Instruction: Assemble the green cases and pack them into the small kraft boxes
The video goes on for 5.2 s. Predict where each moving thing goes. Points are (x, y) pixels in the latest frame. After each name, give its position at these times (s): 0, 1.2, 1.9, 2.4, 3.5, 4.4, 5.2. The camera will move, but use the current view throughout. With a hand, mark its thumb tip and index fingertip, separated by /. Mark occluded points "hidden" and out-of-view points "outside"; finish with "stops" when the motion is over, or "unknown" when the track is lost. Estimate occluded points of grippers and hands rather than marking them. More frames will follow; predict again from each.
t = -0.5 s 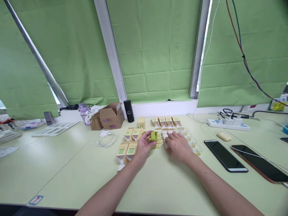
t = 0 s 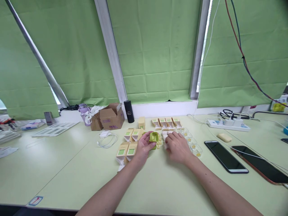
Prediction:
green case lid with yellow loop: (154, 137) (154, 138) (154, 138) (156, 140) (158, 142) (157, 139) (157, 140)
small white insert: (166, 145) (166, 138) (164, 137) (161, 139) (162, 141) (161, 139) (161, 142)
left hand: (157, 143)/(153, 133) (158, 144)/(154, 133) (157, 143)/(153, 133) (158, 146)/(156, 135) (159, 147)/(156, 138) (157, 143)/(157, 133) (160, 142)/(160, 134)
right hand: (169, 148)/(167, 145) (165, 141)/(165, 135) (163, 140)/(162, 134) (160, 140)/(161, 139) (160, 140)/(159, 139) (160, 140)/(161, 138) (162, 144)/(156, 137)

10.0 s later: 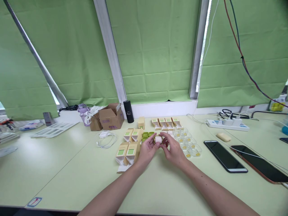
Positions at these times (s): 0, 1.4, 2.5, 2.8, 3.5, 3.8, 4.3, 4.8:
green case lid with yellow loop: (158, 139) (160, 139) (160, 140) (159, 141) (155, 138) (152, 136) stops
small white insert: (158, 140) hidden hidden hidden (159, 138) (157, 136) stops
clear case base with yellow sticker: (188, 154) (188, 154) (188, 154) (188, 154) (189, 155) (189, 155) (189, 155) (169, 138)
left hand: (161, 142)/(158, 133) (157, 143)/(157, 136) (158, 143)/(156, 136) (159, 146)/(158, 134) (157, 143)/(154, 134) (157, 141)/(153, 132) stops
right hand: (162, 143)/(159, 135) (164, 136)/(161, 134) (163, 140)/(162, 137) (162, 140)/(160, 138) (167, 134)/(165, 135) (183, 138)/(180, 139) (194, 155)/(189, 157) (170, 137)/(173, 135)

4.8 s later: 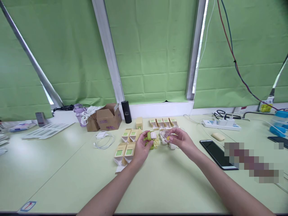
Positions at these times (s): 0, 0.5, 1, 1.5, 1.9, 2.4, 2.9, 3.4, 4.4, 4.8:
green case lid with yellow loop: (149, 136) (147, 134) (146, 127) (147, 131) (148, 132) (152, 134) (156, 136) (156, 137) (156, 138) (157, 139)
small white insert: (153, 135) (152, 134) (150, 127) (151, 130) (152, 131) (156, 134) (159, 138) (160, 139) (159, 141) (159, 143)
clear case base with yellow sticker: (167, 138) (163, 135) (162, 137) (159, 139) (158, 141) (159, 140) (161, 140) (161, 141) (161, 141) (160, 144)
left hand: (154, 140)/(150, 132) (152, 139)/(148, 131) (150, 132)/(146, 124) (151, 135)/(147, 126) (151, 136)/(148, 127) (154, 138)/(152, 128) (155, 141)/(156, 131) (156, 141)/(156, 131) (157, 143)/(153, 130) (156, 142)/(153, 130)
right hand: (168, 137)/(171, 135) (167, 132)/(166, 131) (165, 133)/(164, 132) (160, 141)/(160, 135) (159, 142)/(161, 134) (163, 136)/(161, 136) (163, 136)/(161, 136) (163, 136)/(162, 136) (163, 137)/(161, 136) (162, 139)/(160, 136)

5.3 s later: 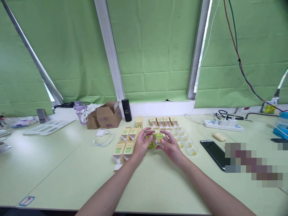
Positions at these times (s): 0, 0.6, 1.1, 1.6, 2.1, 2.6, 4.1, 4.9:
green case lid with yellow loop: (158, 137) (158, 133) (158, 135) (160, 134) (164, 135) (160, 135) (161, 151) (161, 151)
clear case base with yellow sticker: (158, 142) (158, 138) (159, 138) (160, 136) (164, 135) (164, 136) (161, 156) (161, 156)
left hand: (154, 135)/(151, 129) (159, 140)/(156, 131) (160, 140)/(157, 133) (156, 138)/(154, 132) (157, 138)/(156, 134) (157, 138)/(155, 134) (163, 159)/(163, 150) (163, 159)/(163, 151)
right hand: (161, 140)/(161, 132) (159, 138)/(162, 130) (159, 138)/(160, 133) (164, 135)/(163, 129) (166, 134)/(166, 133) (166, 135)/(165, 130) (169, 132)/(170, 130) (168, 133)/(168, 131)

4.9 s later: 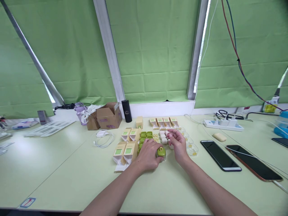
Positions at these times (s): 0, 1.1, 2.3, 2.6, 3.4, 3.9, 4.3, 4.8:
small kraft box with green label: (153, 122) (153, 122) (148, 119) (147, 116) (165, 123) (166, 126) (162, 131) (158, 140)
left hand: (163, 159)/(164, 151) (156, 135)/(158, 133) (149, 126)/(151, 119) (148, 125)/(151, 117) (148, 151)/(160, 144) (155, 137)/(153, 127) (155, 139)/(154, 129) (151, 142)/(154, 135)
right hand: (168, 133)/(168, 131) (168, 134)/(168, 133) (168, 134)/(167, 133) (167, 134)/(167, 133) (167, 129)/(165, 127) (164, 134)/(166, 127) (163, 140)/(164, 130) (163, 141)/(163, 129)

